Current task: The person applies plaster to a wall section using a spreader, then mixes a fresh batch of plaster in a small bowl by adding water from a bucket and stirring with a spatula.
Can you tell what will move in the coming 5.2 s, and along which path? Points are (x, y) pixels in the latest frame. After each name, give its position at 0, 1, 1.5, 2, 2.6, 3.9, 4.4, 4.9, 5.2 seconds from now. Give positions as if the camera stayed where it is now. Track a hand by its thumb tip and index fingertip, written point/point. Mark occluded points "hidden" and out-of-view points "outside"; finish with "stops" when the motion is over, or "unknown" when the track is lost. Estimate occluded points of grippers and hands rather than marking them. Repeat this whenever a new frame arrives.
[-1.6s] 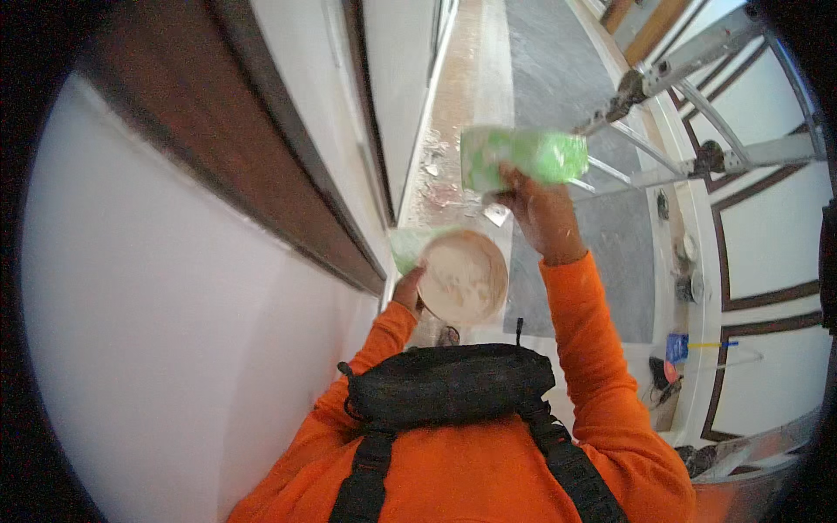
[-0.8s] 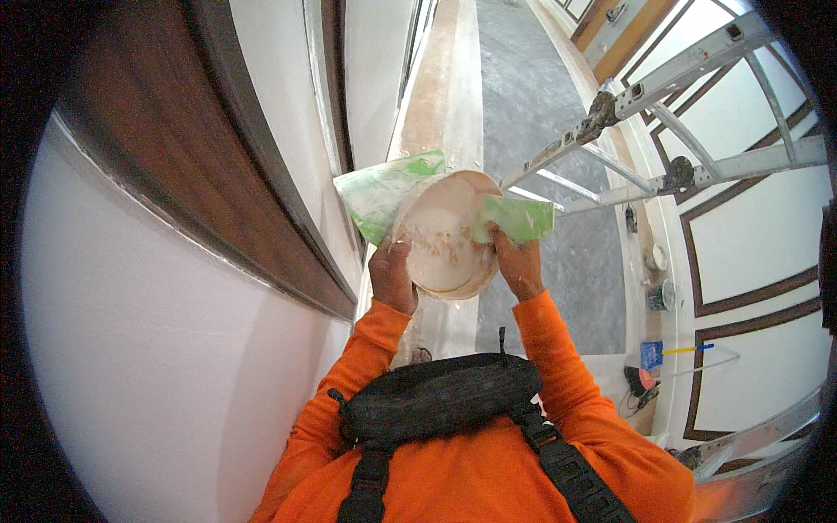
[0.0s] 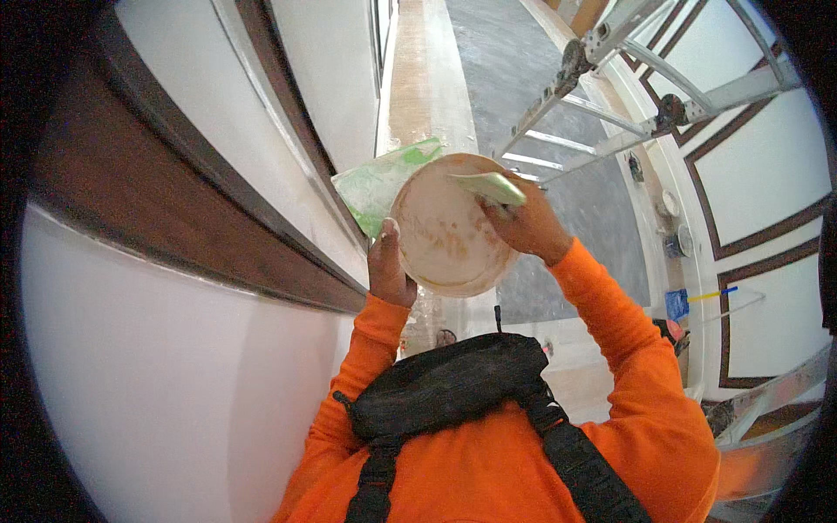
small tan plaster bowl: (454, 225) (456, 230) (461, 229) (456, 235) (465, 268) (420, 302) (445, 307) (438, 300) (443, 297)
narrow green plastic spreader: (490, 188) (441, 258) (438, 246) (484, 233) (496, 193) (290, 74) (359, 126) (316, 69) (359, 107)
wide green plastic spreader: (378, 187) (382, 187) (386, 187) (388, 192) (414, 216) (385, 277) (412, 282) (408, 275) (411, 273)
left hand: (390, 227)/(411, 213) (374, 230)/(409, 215) (381, 238)/(413, 221) (400, 227)/(413, 215) (425, 250)/(428, 249) (413, 313)/(406, 304) (421, 311)/(414, 307) (423, 306)/(417, 301) (422, 305)/(414, 300)
right hand: (479, 213)/(468, 192) (456, 279)/(446, 263) (444, 270)/(435, 252) (486, 246)/(463, 234) (481, 215)/(471, 205) (260, 85)/(277, 68) (320, 142)/(320, 124) (275, 86)/(290, 76) (304, 123)/(318, 116)

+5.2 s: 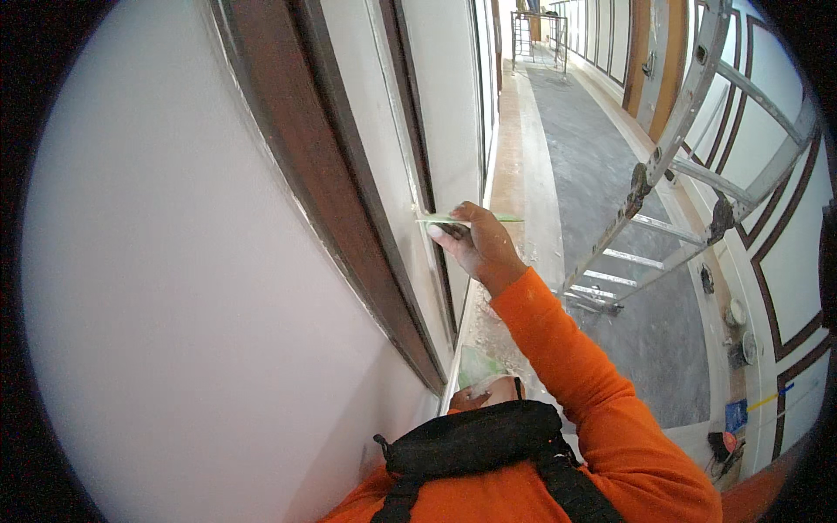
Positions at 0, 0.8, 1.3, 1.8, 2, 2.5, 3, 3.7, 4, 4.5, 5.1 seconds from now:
small tan plaster bowl: (504, 390) (497, 393) (488, 392) (486, 395) (494, 394) (502, 389) (497, 389) (499, 385) (496, 387) (527, 337) (520, 336)
narrow green plastic spreader: (464, 221) (445, 238) (420, 199) (430, 226) (401, 224) (446, 220) (453, 208) (452, 219) (438, 188) (430, 197) (416, 177)
wide green plastic spreader: (479, 365) (472, 370) (462, 371) (461, 370) (468, 370) (474, 366) (470, 366) (472, 366) (471, 367) (493, 328) (479, 332)
left hand: (483, 393)/(477, 389) (481, 396)/(474, 394) (472, 395)/(466, 392) (475, 395)/(476, 394) (483, 396)/(473, 396) (484, 393)/(474, 392) (481, 394)/(475, 393) (486, 390)/(480, 390) (482, 390)/(478, 390) (517, 340)/(511, 343) (508, 335)/(500, 340)
right hand: (425, 226)/(434, 222) (423, 245)/(420, 236) (402, 206)/(400, 195) (414, 232)/(419, 211) (400, 234)/(405, 195) (426, 232)/(423, 222) (432, 215)/(428, 187) (454, 214)/(426, 197) (442, 173)/(402, 198) (426, 192)/(405, 200) (421, 165)/(399, 183)

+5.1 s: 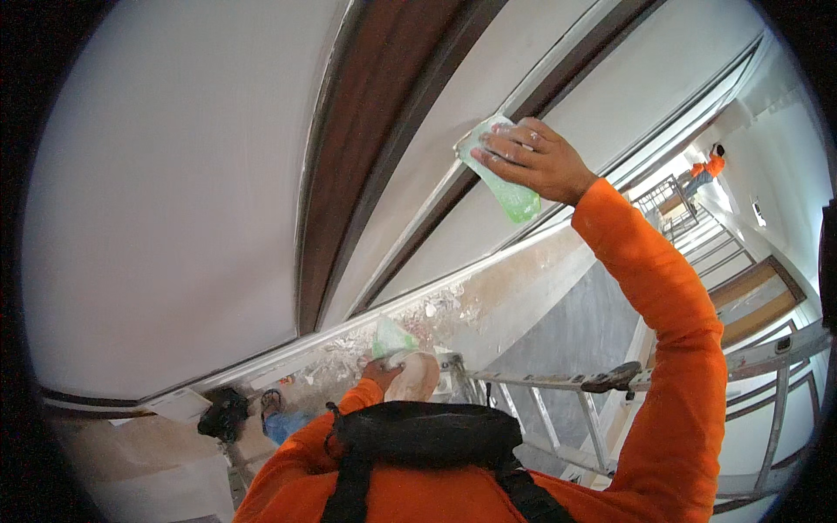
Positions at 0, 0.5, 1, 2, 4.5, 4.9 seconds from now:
small tan plaster bowl: (413, 378) (407, 388) (381, 384) (328, 397) (329, 382) (320, 387)
narrow green plastic spreader: (500, 170) (514, 196) (512, 166) (451, 257) (616, 127) (419, 298)
wide green plastic spreader: (392, 339) (383, 355) (365, 347) (329, 356) (326, 344) (316, 346)
left hand: (407, 367)/(397, 363) (397, 380)/(389, 376) (367, 375)/(362, 372) (313, 379)/(313, 376) (310, 372)/(310, 368) (303, 372)/(303, 366)
right hand: (513, 169)/(483, 157) (515, 189)/(511, 166) (492, 158)/(502, 125) (437, 237)/(434, 232) (533, 128)/(565, 112) (410, 289)/(412, 284)

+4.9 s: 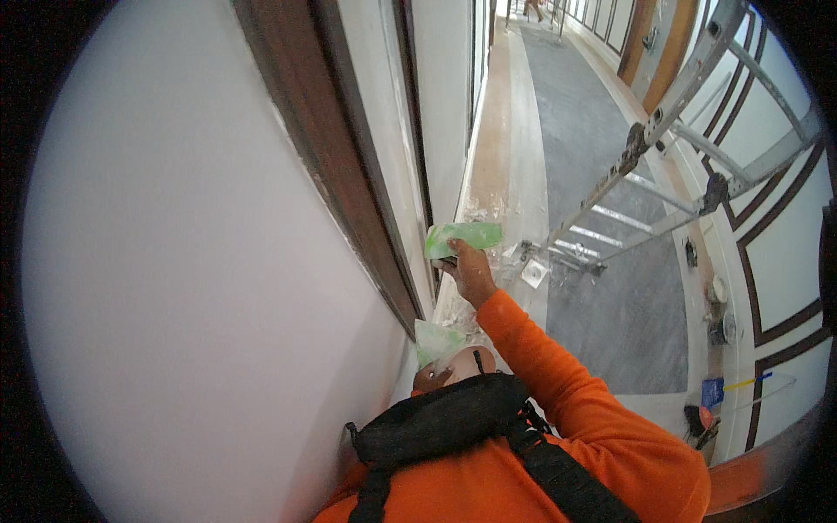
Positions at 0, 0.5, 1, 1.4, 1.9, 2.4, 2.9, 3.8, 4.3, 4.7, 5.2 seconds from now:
small tan plaster bowl: (471, 363) (473, 362) (497, 331) (550, 303) (650, 302) (693, 290) (732, 318) (755, 329) (753, 284) (732, 272) (702, 287)
narrow green plastic spreader: (463, 238) (459, 139) (548, 238) (623, 300) (679, 337) (714, 308) (750, 333) (767, 341) (754, 295) (732, 280) (702, 294)
wide green plastic spreader: (438, 343) (444, 341) (456, 308) (503, 279) (642, 275) (696, 276) (729, 297) (744, 309) (738, 269) (716, 258) (687, 273)
left hand: (451, 368)/(446, 365) (456, 368)/(454, 364) (466, 327)/(466, 327) (511, 292)/(515, 296) (634, 294)/(628, 290) (683, 289)/(685, 282) (723, 305)/(719, 304) (744, 314)/(741, 318) (740, 271)/(737, 277) (717, 260)/(715, 265) (690, 280)/(685, 283)
right hand: (452, 239)/(448, 235) (440, 164)/(436, 149) (546, 246)/(539, 246) (617, 301)/(615, 302) (677, 335)/(672, 336) (710, 310)/(707, 314) (742, 325)/(738, 327) (769, 347)/(766, 350) (758, 309)/(753, 317) (719, 318)/(716, 324) (699, 314)/(703, 320)

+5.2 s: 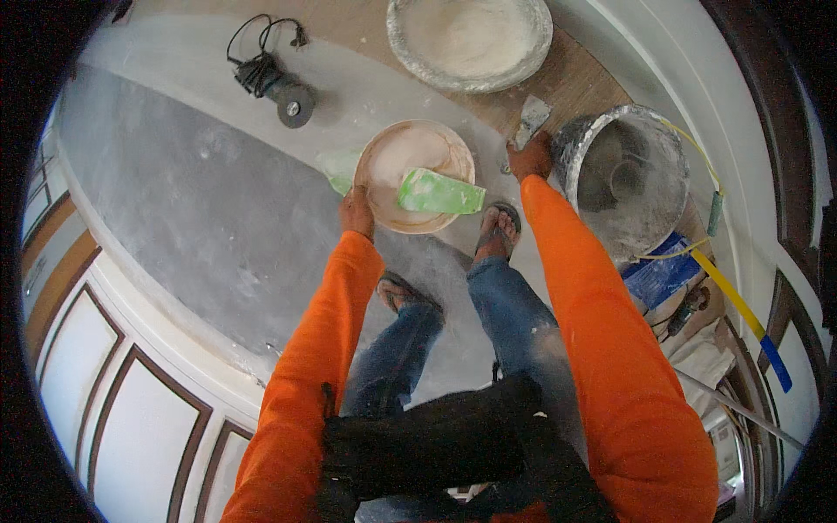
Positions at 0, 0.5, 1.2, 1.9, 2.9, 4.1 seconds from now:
small tan plaster bowl: (415, 177) (418, 144) stops
narrow green plastic spreader: (441, 194) (444, 166) stops
wide green plastic spreader: (340, 170) (313, 137) (376, 153) (385, 156) (371, 143) (395, 166)
metal putty knife: (527, 128) (513, 163) (398, 214) (425, 184) (428, 192) (413, 182)
left hand: (367, 184)/(371, 186) (319, 162)/(308, 141) (369, 168)/(376, 152) (376, 172)/(377, 156) (363, 155)/(363, 142) (381, 171)/(386, 163)
right hand: (510, 141)/(545, 131) (501, 179)/(526, 160) (417, 223)/(418, 195) (431, 194)/(431, 174) (436, 195)/(432, 172) (421, 192)/(420, 172)

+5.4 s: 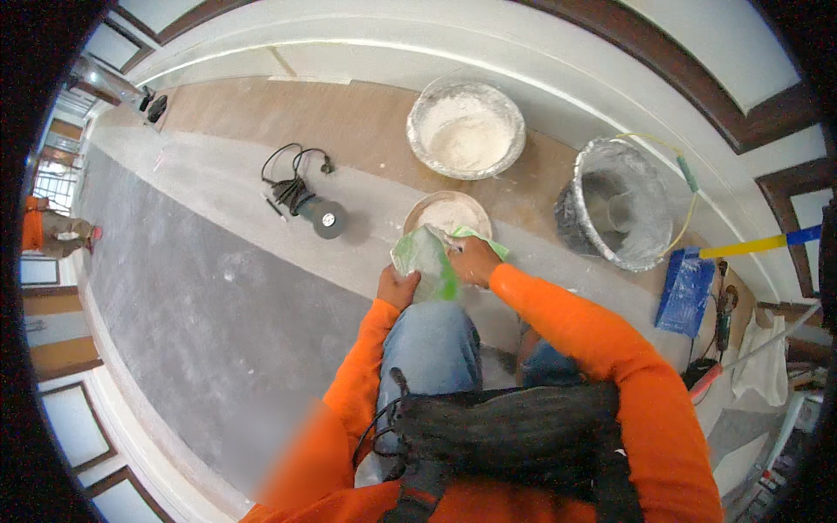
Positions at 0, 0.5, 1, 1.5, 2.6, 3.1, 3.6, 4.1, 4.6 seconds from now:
narrow green plastic spreader: (477, 239) (477, 239) (477, 239) (477, 239) (477, 239) (477, 239) (476, 247) (440, 259) (427, 263)
wide green plastic spreader: (426, 263) (413, 248) (409, 253) (404, 243) (429, 269) (380, 275) (387, 274) stops
metal putty knife: (449, 241) (466, 262) (460, 250) (455, 275) (449, 252) (473, 232) (499, 222) (465, 268) (448, 268)
left hand: (415, 273)/(415, 266) (401, 268)/(411, 255) (376, 249)/(387, 238) (402, 250)/(397, 242) (428, 284)/(426, 280) (373, 277)/(360, 271) (494, 263)/(502, 271) (453, 270)/(456, 263) (440, 278)/(437, 265)
right hand: (451, 252)/(448, 244) (455, 251)/(461, 243) (447, 264)/(452, 236) (456, 276)/(454, 262) (453, 256)/(454, 256) (474, 241)/(474, 231) (487, 230)/(487, 220) (472, 280)/(468, 262) (453, 277)/(457, 276)

